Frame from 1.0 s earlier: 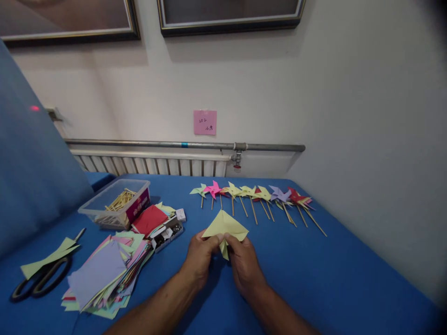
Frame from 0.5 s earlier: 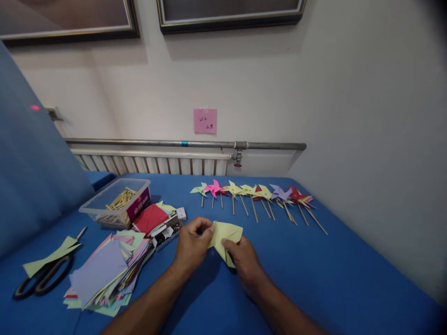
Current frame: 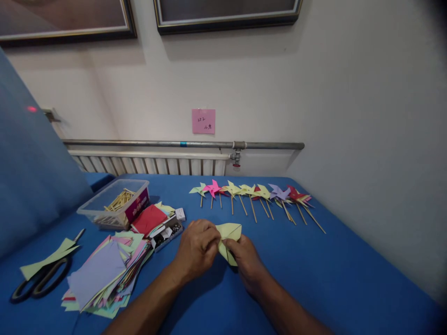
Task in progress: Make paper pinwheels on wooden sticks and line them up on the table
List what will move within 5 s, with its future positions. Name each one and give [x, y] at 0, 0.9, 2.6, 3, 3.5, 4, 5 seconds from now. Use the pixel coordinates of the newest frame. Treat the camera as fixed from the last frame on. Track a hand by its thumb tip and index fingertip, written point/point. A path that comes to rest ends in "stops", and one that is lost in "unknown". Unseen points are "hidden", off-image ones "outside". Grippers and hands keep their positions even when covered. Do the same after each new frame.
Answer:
pale yellow paper pinwheel: [228, 238] [228, 238] [219, 244] [215, 236] [222, 235] [223, 236] [227, 235]
left hand: [214, 238]/[220, 244] [214, 240]/[219, 242] [210, 248]/[221, 232] [212, 236]/[212, 222] [220, 236]/[215, 225] [211, 225]/[208, 228] [218, 233]/[222, 238]
right hand: [220, 240]/[215, 237] [219, 233]/[218, 238] [215, 248]/[212, 248] [226, 233]/[218, 232] [216, 233]/[216, 230] [218, 234]/[217, 232] unknown

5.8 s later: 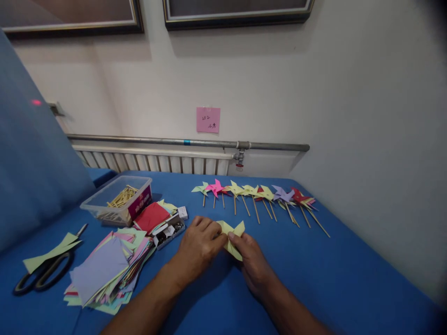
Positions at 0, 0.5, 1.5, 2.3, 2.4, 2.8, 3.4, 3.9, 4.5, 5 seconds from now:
small metal thumbtack: hidden hidden hidden hidden hidden hidden [201, 251] hidden hidden [206, 233]
left hand: [223, 235]/[225, 239] [215, 224]/[216, 228] [179, 223]/[180, 228] [176, 220]/[176, 225] [176, 219]/[176, 222] [185, 231]/[188, 236] [193, 247]/[200, 251] [195, 251]/[202, 257] [197, 246]/[202, 251] [201, 234]/[203, 238]

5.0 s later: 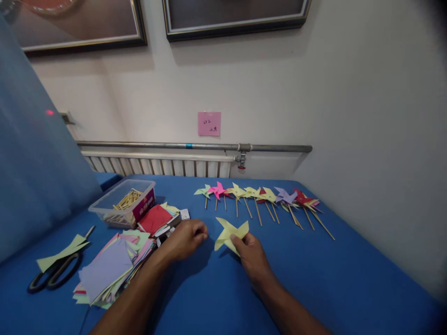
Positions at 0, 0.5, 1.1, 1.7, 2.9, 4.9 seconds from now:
small metal thumbtack: [207, 234] [223, 235] [225, 239] [224, 240] stops
left hand: [203, 235]/[205, 240] [222, 235]/[222, 237] [223, 239]/[223, 243] [222, 240]/[221, 245] [220, 239]/[220, 244] [227, 241]/[220, 240]
right hand: [228, 232]/[225, 231] [230, 230]/[227, 230] [225, 233]/[222, 234] [223, 233]/[221, 234] [221, 236]/[224, 240] [222, 239]/[225, 238]

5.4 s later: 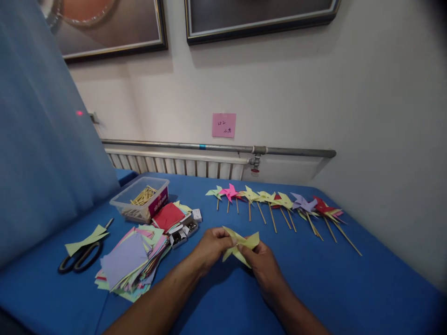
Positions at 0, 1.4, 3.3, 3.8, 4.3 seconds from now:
left hand: [236, 236]/[231, 239] [162, 185]/[165, 183] [226, 244]/[230, 249] stops

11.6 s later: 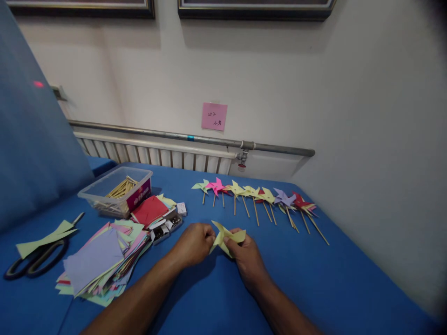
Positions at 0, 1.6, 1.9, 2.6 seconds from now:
pale yellow paper pinwheel: [226, 237] [226, 235] [225, 233] [213, 209]
small metal thumbtack: hidden hidden [225, 233] [213, 209]
left hand: [209, 239]/[213, 246] [213, 240]/[215, 245] [215, 239]/[214, 242] [214, 222]/[212, 224]

